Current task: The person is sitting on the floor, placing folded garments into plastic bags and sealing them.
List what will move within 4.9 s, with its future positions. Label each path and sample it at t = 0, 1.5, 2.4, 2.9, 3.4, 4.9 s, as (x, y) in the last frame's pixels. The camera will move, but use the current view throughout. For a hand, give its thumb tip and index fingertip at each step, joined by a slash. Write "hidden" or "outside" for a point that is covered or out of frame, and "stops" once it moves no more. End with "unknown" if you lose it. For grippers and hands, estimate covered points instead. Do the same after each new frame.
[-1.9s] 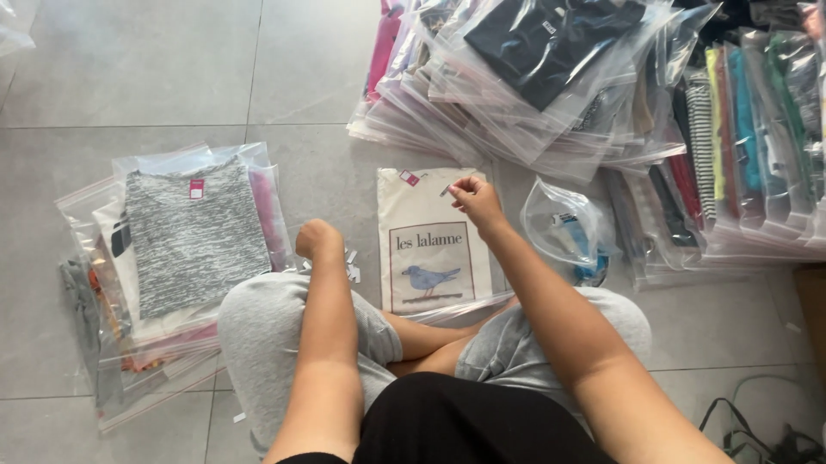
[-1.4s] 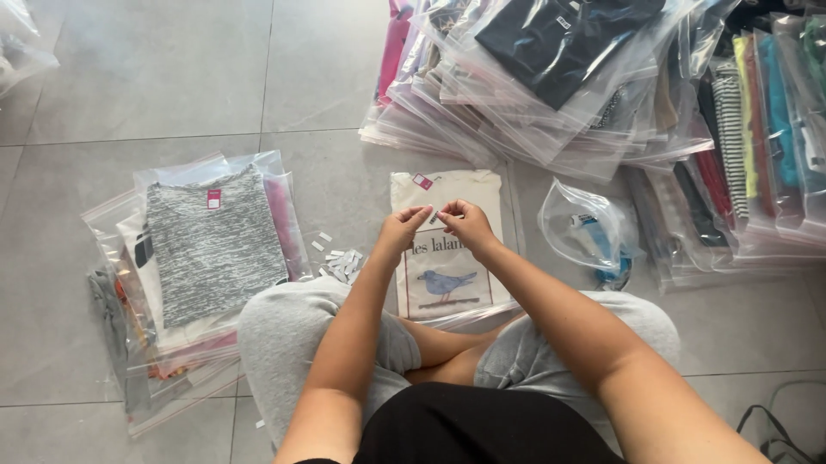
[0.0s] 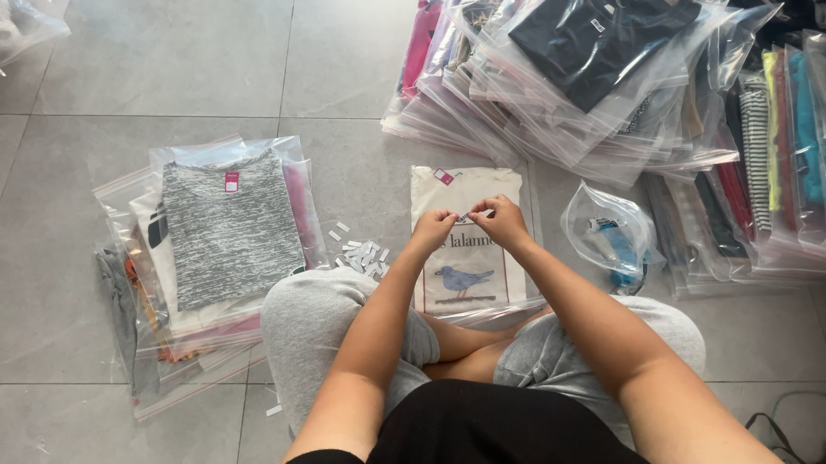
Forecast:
small white label sticker: (465, 215) (480, 221) (477, 219) (470, 223) stops
left hand: (456, 218)/(460, 220) (446, 227)/(441, 229) (459, 247)/(453, 219) (463, 248)/(460, 221) (462, 258)/(457, 230) (462, 258)/(457, 230)

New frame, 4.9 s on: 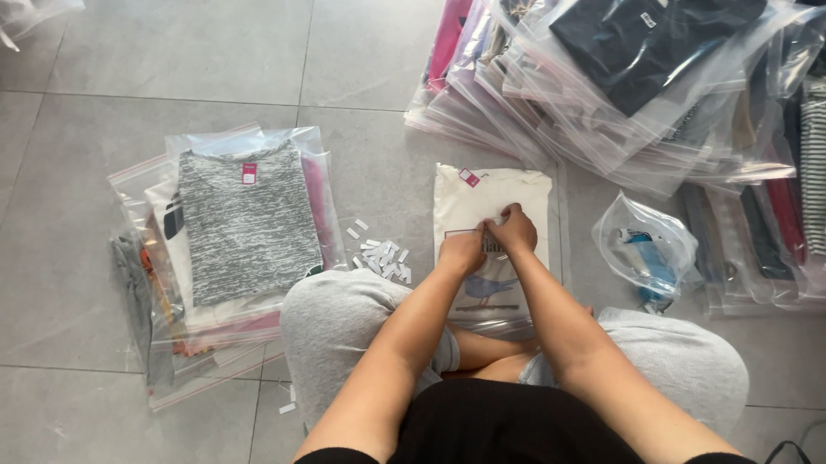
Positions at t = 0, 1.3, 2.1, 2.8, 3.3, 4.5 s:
right hand: (488, 222)/(504, 217) (497, 224)/(504, 221) (493, 225)/(504, 220) (496, 224)/(505, 220) (496, 224)/(505, 220) (500, 254)/(494, 239)

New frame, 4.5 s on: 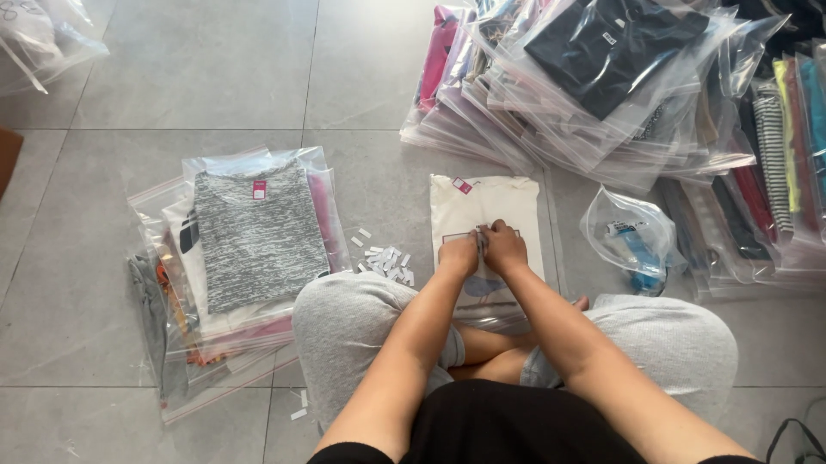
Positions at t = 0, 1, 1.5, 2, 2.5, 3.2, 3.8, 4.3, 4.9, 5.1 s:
right hand: (489, 243)/(482, 231) (487, 235)/(484, 224) (489, 226)/(502, 222) (485, 230)/(499, 223) (489, 232)/(496, 228) (482, 231)/(495, 232) (475, 236)/(494, 232) (470, 235)/(491, 231) (470, 233)/(492, 231) (476, 230)/(493, 231)

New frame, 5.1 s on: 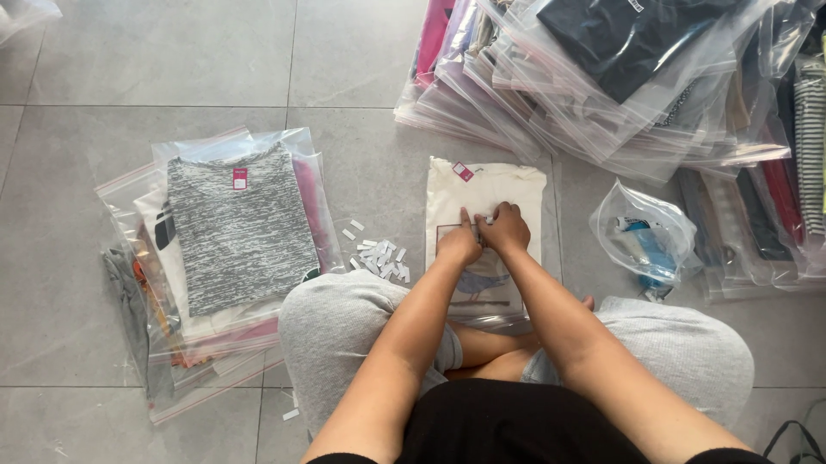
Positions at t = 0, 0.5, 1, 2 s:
right hand: (478, 218)/(496, 219) (472, 221)/(494, 219) (472, 222)/(495, 219) (501, 216)/(504, 213)

